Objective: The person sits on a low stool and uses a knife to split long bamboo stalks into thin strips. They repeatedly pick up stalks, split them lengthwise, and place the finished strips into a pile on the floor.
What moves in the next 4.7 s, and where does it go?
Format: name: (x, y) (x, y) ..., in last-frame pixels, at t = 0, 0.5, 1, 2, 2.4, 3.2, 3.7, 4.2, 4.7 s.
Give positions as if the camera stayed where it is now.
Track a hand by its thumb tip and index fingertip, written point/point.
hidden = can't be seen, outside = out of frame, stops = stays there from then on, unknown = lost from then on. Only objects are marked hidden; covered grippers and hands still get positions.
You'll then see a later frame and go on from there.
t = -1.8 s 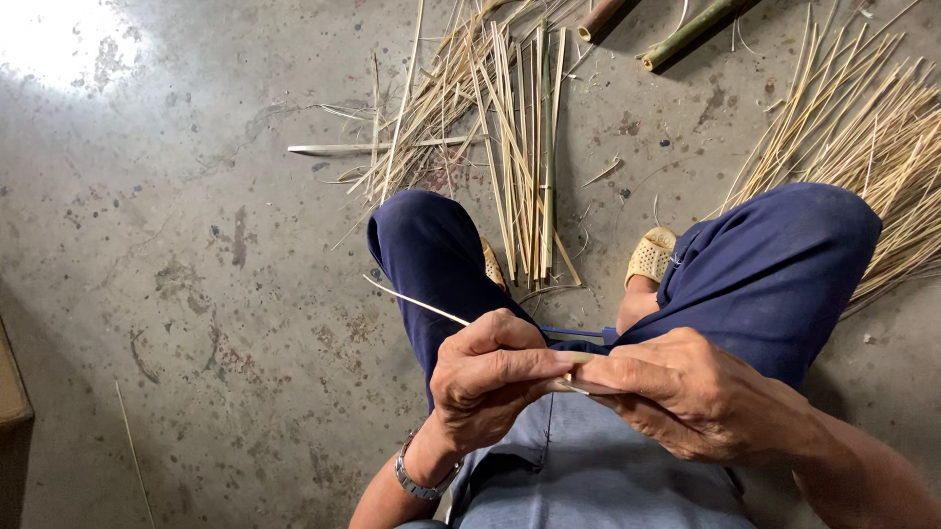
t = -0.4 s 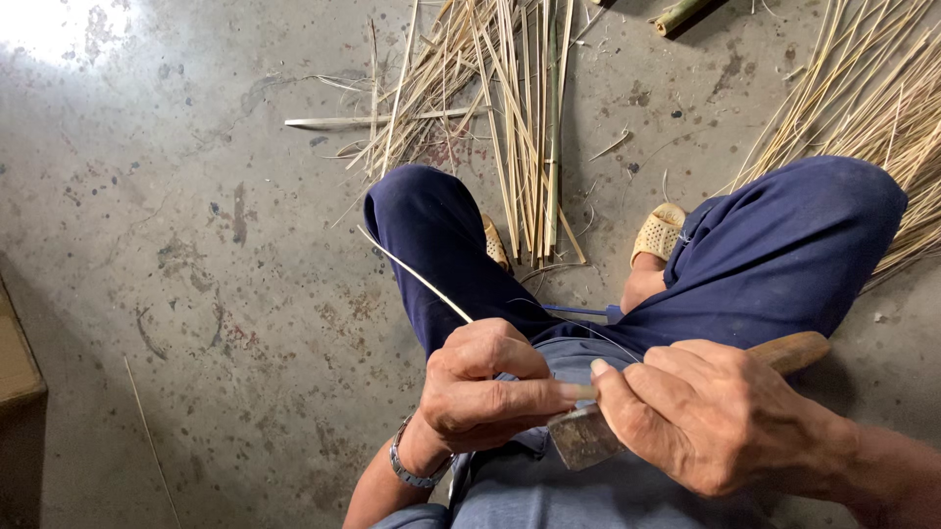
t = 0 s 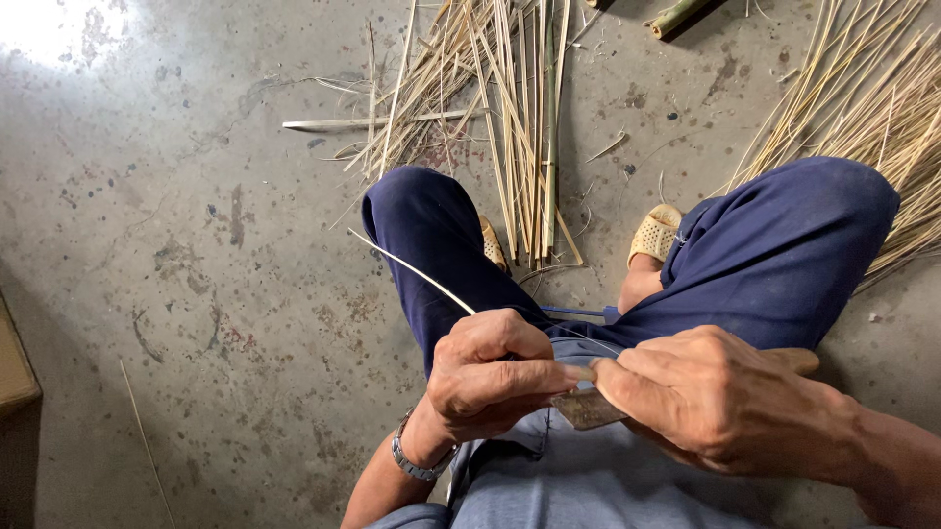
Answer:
wooden-handled knife: (684, 385) (598, 379) (605, 370) hidden hidden (627, 350) (606, 342) (600, 337) (612, 330)
long pale bamboo strip: (468, 309) (468, 303) (461, 319) (545, 338) (562, 343) (612, 349) (652, 352) (668, 346) (678, 336)
left hand: (577, 393)/(572, 376) (579, 386)/(574, 342) (573, 364)/(561, 341) (551, 353)/(550, 325) (572, 358)/(568, 334) (553, 363)/(551, 329) (576, 350)/(574, 324) (569, 345)/(561, 328) (551, 340)/(543, 323)
right hand: (630, 411)/(605, 379) (628, 391)/(615, 369) (619, 382)/(601, 355) (612, 367)/(596, 350) (618, 363)/(594, 347) (619, 362)/(596, 352) (609, 357)/(594, 342) (598, 358)/(586, 343) (604, 353)/(597, 342)

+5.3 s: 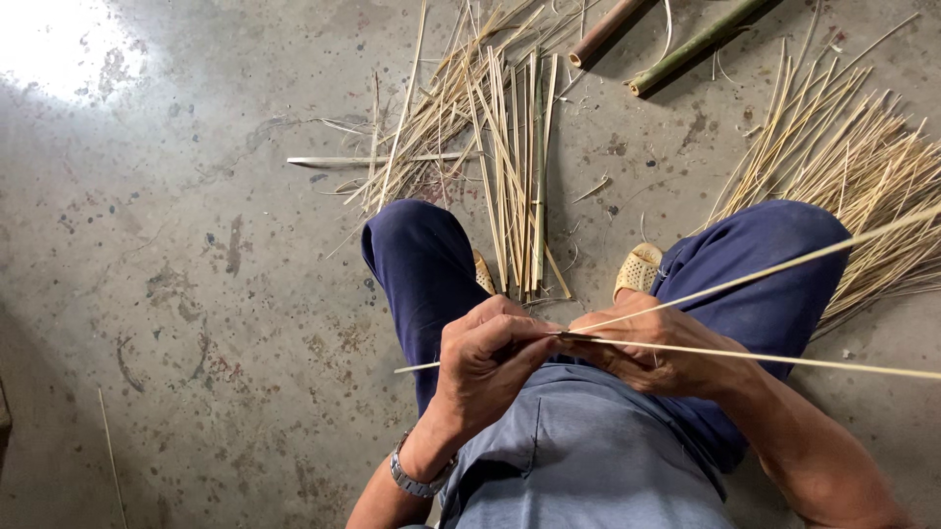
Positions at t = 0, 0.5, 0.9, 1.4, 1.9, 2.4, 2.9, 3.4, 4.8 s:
wooden-handled knife: (585, 339) (601, 326) (603, 326) (591, 328) (586, 335) (592, 330) (607, 329) (586, 332) (625, 311)
long pale bamboo strip: (669, 348) (678, 327) (685, 321) (691, 324) (699, 334) (707, 331) (723, 319) (730, 329) (737, 244)
thin bamboo offcut: hidden hidden hidden hidden hidden hidden (753, 221) (731, 192) (618, 230)
left hand: (559, 340)/(552, 329) (541, 341)/(536, 328) (541, 348)/(538, 317) (546, 342)/(544, 314) (548, 345)/(545, 327) (539, 341)/(534, 324) (540, 340)/(534, 310) (552, 336)/(542, 330) (538, 321)/(533, 312)
right hand: (578, 362)/(563, 347) (583, 350)/(577, 337) (585, 348)/(577, 336) (582, 352)/(572, 338) (580, 358)/(570, 341) (584, 353)/(572, 340) (582, 347)/(578, 335) (570, 350)/(563, 341) (592, 329)/(579, 322)

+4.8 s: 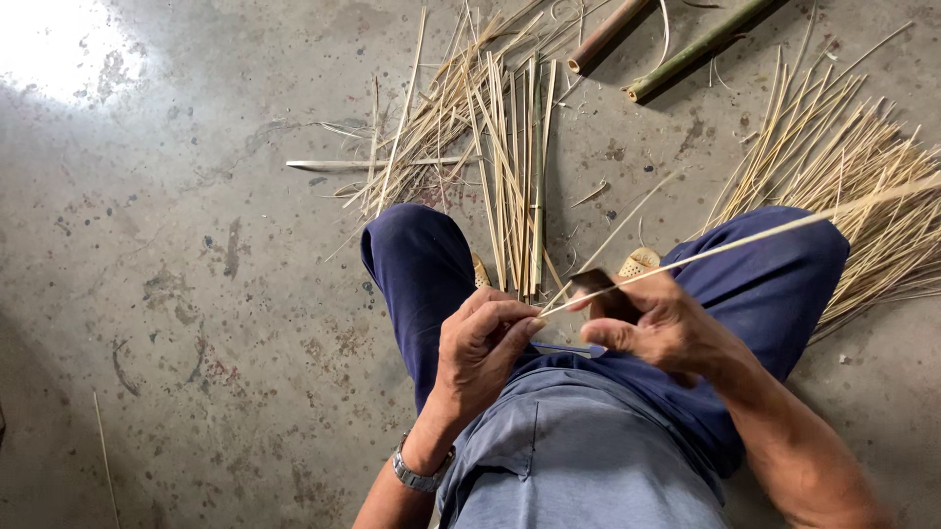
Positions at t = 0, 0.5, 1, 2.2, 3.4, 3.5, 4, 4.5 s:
wooden-handled knife: (625, 312) (643, 304) (648, 306) (614, 300) (623, 316) (627, 317) (625, 296) (652, 298)
long pale bamboo strip: (735, 244) (758, 188) (770, 214) (750, 149) (577, 176) (588, 178) (605, 145) (545, 187)
thin bamboo offcut: (617, 231) (553, 199) (540, 224) (539, 231) (493, 214) (466, 188) hidden hidden
left hand: (538, 322)/(534, 313) (553, 314)/(558, 319) (532, 279)/(541, 291) (550, 295)/(556, 308) (487, 228)/(495, 234) (463, 195)/(470, 198) (589, 299)/(592, 302) (572, 282)/(578, 256)
right hand: (592, 329)/(579, 323) (609, 284)/(594, 285) (621, 288)/(608, 284) (571, 292)/(564, 288) (580, 303)/(571, 301) (587, 292)/(578, 295) (586, 256)/(582, 257) (604, 285)/(602, 296)

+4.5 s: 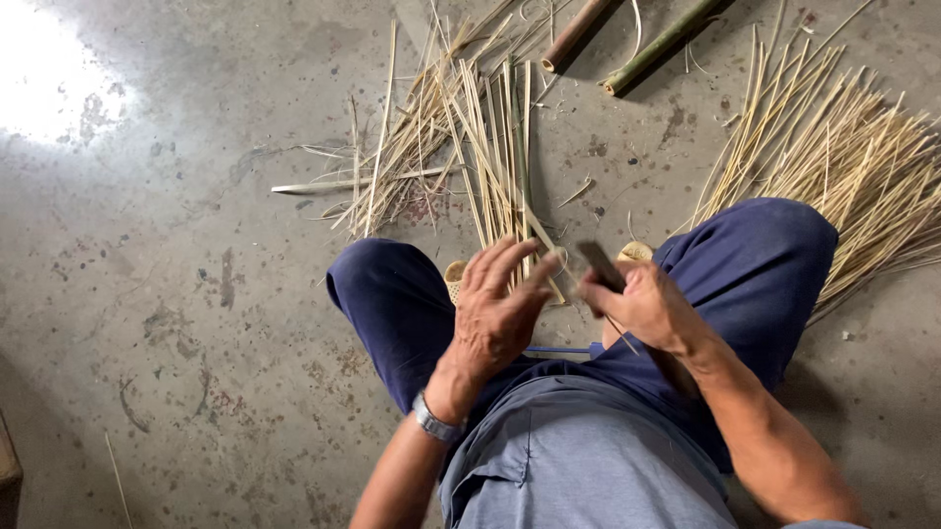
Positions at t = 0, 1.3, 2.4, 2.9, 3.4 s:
wooden-handled knife: (629, 301) (619, 290) (728, 298) (693, 313) (680, 254)
long pale bamboo strip: (515, 198) (439, 369) (754, 163) (728, 177) hidden
left hand: (546, 294)/(549, 268) (513, 314)/(512, 301) (505, 308)/(507, 279) (508, 314)/(506, 288) (528, 299)/(519, 292)
right hand: (581, 292)/(581, 303) (586, 256)/(567, 265) (735, 259)/(730, 265) (679, 275)/(683, 289) (654, 222)/(649, 237)

